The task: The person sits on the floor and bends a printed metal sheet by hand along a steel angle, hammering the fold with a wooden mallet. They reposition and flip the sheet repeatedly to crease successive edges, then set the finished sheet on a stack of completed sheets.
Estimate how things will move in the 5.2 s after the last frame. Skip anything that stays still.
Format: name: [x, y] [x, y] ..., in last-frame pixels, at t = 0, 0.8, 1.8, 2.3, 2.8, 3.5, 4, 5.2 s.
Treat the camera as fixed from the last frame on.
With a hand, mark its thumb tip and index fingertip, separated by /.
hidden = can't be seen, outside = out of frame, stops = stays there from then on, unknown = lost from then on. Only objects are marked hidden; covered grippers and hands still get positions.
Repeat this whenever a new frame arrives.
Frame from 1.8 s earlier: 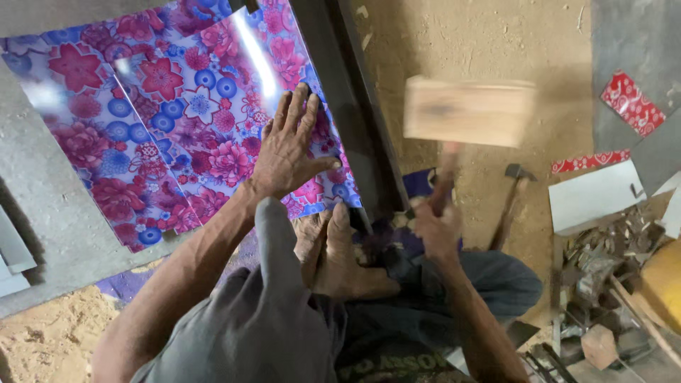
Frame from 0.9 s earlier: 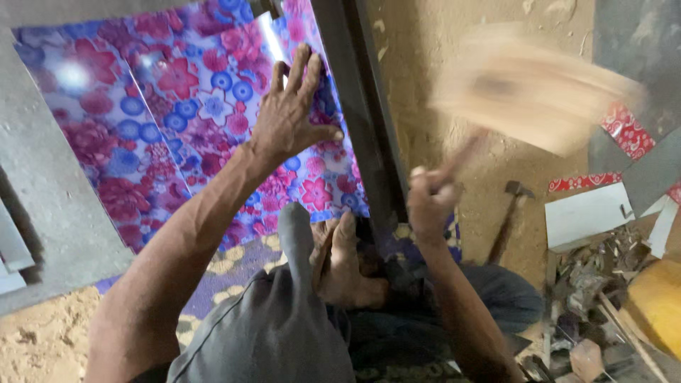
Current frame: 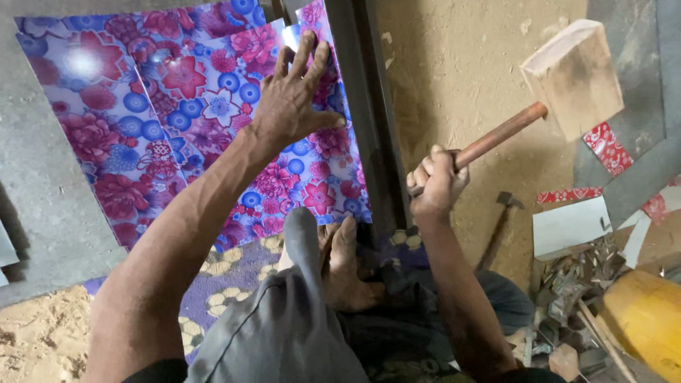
wooden mallet: [564, 90] [623, 77] [425, 25] [387, 141] [390, 148] stops
floral printed metal sheet: [247, 133] [251, 133] [254, 137] [265, 143] [276, 144] [244, 157] outside outside
floral printed metal sheet: hidden hidden hidden hidden hidden hidden [233, 178] [240, 155]
left hand: [340, 130]/[322, 43] [339, 120]/[321, 33] [338, 118]/[319, 34] [282, 54]/[256, 17] [271, 48]/[245, 19] [308, 246]/[286, 183] outside [254, 48]/[235, 28]
right hand: [424, 152]/[430, 166] [441, 123]/[443, 135] [390, 137]/[401, 145] [382, 226]/[395, 221] [379, 216]/[394, 197] [340, 166]/[341, 165] [310, 197]/[309, 176] [367, 237]/[375, 219]

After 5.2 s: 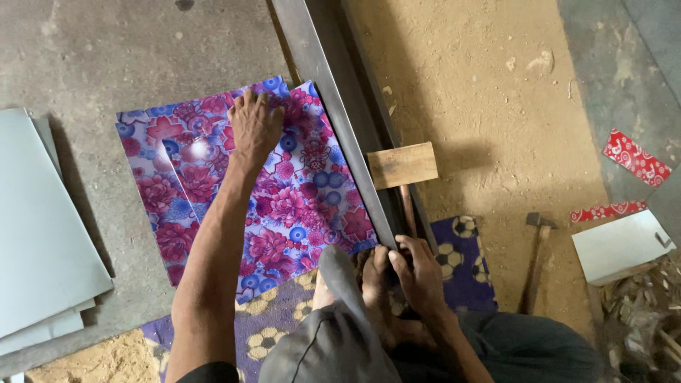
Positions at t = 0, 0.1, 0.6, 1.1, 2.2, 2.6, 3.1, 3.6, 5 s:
floral printed metal sheet: [275, 191] [274, 188] [254, 196] [253, 190] outside outside outside outside hidden
floral printed metal sheet: hidden hidden [318, 124] [318, 124] [276, 189] [275, 190] [272, 181] [274, 181] outside
floral printed metal sheet: [158, 191] [158, 191] [158, 191] [158, 191] [158, 191] [158, 191] [158, 191] [158, 191] [233, 178]
left hand: [282, 109]/[267, 97] [282, 100]/[263, 95] [244, 98]/[216, 111] [310, 286]/[286, 248] [306, 279]/[300, 249] [313, 265]/[318, 235] [314, 256]/[322, 236] [313, 261]/[315, 233] [171, 240]/[169, 239]
right hand: [394, 253]/[399, 237] [395, 251]/[400, 236] [359, 230]/[367, 210] [327, 197]/[326, 193] [385, 240]/[386, 229] [403, 251]/[404, 240] [392, 253]/[394, 238] [348, 227]/[347, 221] [310, 218]/[321, 197]

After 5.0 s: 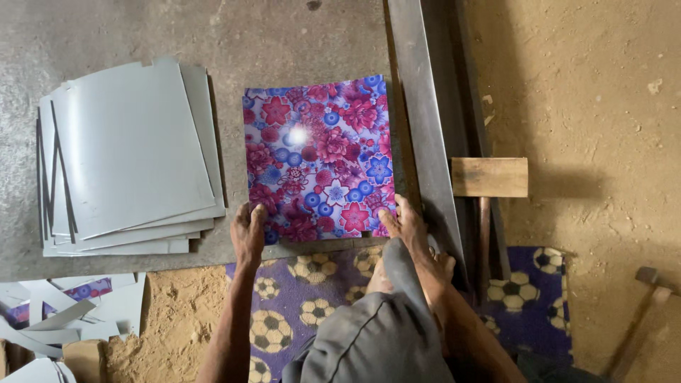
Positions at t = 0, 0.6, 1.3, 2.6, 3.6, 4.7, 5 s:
wooden mallet: [488, 183] [488, 183] [488, 183] [488, 183] [488, 183] [521, 240] [501, 246]
floral printed metal sheet: [319, 162] [259, 122] [314, 210] [371, 171] stops
left hand: [260, 203]/[259, 202] [226, 203]/[233, 204] [215, 237]/[226, 221] [305, 186]/[296, 166] [398, 196]/[405, 168] [438, 224]/[452, 200] [438, 227]/[453, 202]
right hand: [381, 212]/[396, 196] [376, 209]/[374, 195] [384, 215]/[394, 191] [465, 238]/[463, 234] [461, 241]/[466, 241] [526, 328]/[512, 337] [518, 330]/[508, 347]

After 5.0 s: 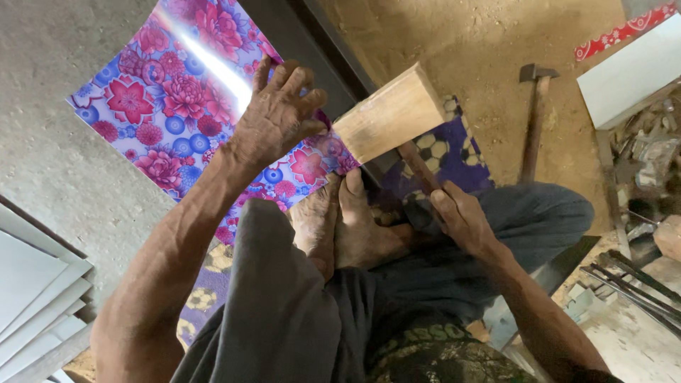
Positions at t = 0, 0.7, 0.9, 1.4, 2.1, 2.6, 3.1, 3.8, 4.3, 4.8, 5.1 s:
wooden mallet: [390, 119] [412, 113] [575, 248] [583, 246] [581, 104] [495, 91] [546, 88] [570, 124] [479, 109] [436, 58] outside
floral printed metal sheet: [213, 109] [213, 109] [213, 111] [216, 111] [222, 115] [228, 107] [236, 102] [227, 104] [212, 106] [217, 109] [220, 115]
left hand: [323, 135]/[323, 99] [324, 135]/[324, 101] [324, 135]/[323, 101] [324, 131]/[323, 99] [327, 134]/[324, 98] [332, 137]/[324, 92] [332, 139]/[324, 94] [332, 140]/[321, 93] [333, 141]/[323, 92] outside outside
right hand: [437, 189]/[437, 206] [450, 195]/[449, 197] [487, 220]/[472, 207] [467, 220]/[473, 203] [535, 192]/[522, 175] [483, 190]/[470, 202] [491, 179]/[469, 194] [501, 206]/[484, 203] [410, 170]/[413, 178] [366, 116]/[368, 119] [380, 79]/[380, 99]

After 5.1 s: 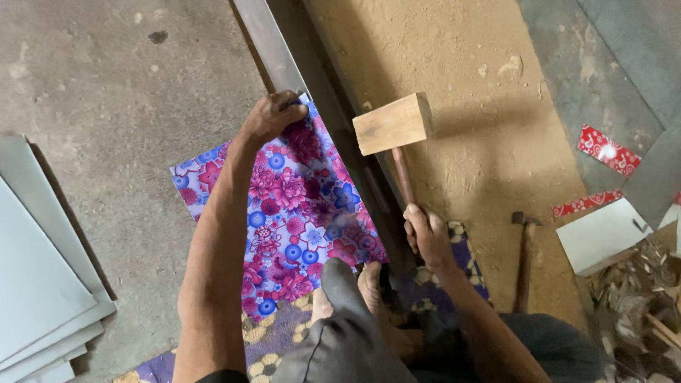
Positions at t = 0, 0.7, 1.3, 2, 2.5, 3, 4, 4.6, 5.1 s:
wooden mallet: [393, 130] [364, 102] [405, 74] [568, 134] [633, 139] [377, 88] [427, 141] [612, 234] [383, 200]
left hand: [305, 110]/[299, 104] [307, 107]/[306, 99] [311, 107]/[312, 100] [312, 106]/[312, 98] [313, 105]/[310, 103] [314, 105]/[310, 101] [320, 98]/[305, 100] stops
right hand: [413, 208]/[409, 222] [401, 172]/[394, 191] [426, 166]/[412, 179] [468, 212]/[456, 196] [517, 192]/[486, 175] [430, 151]/[416, 171] [451, 225]/[430, 250] [475, 249]/[460, 235] [442, 263]/[438, 255]

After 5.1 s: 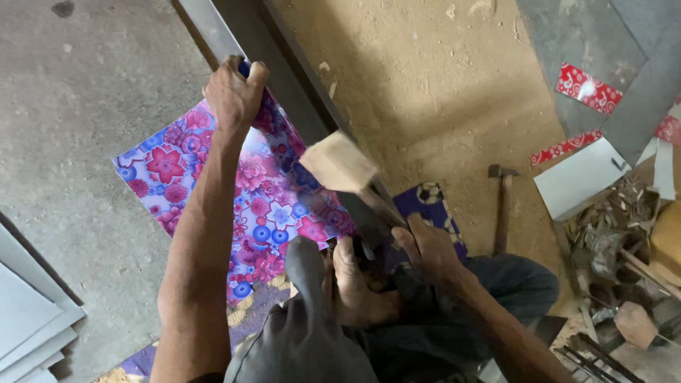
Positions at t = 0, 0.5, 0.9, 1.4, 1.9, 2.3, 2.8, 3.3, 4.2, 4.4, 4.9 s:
wooden mallet: [344, 168] [378, 185] [370, 166] [305, 84] [491, 102] [546, 176] [389, 172] [440, 163] [375, 159] [566, 170] [432, 103]
left hand: [258, 66]/[244, 66] [258, 66]/[219, 51] [311, 169]/[270, 118] [316, 178]/[273, 115] [317, 188]/[275, 126] [324, 201]/[282, 137] stops
right hand: [407, 227]/[404, 219] [412, 249]/[416, 249] [407, 238]/[407, 242] [374, 159]/[379, 165] [432, 203]/[419, 203] [458, 240]/[439, 228] [461, 248]/[443, 252] [447, 239]/[427, 254] [421, 226]/[412, 241] [487, 216]/[455, 215] [429, 202]/[412, 214]

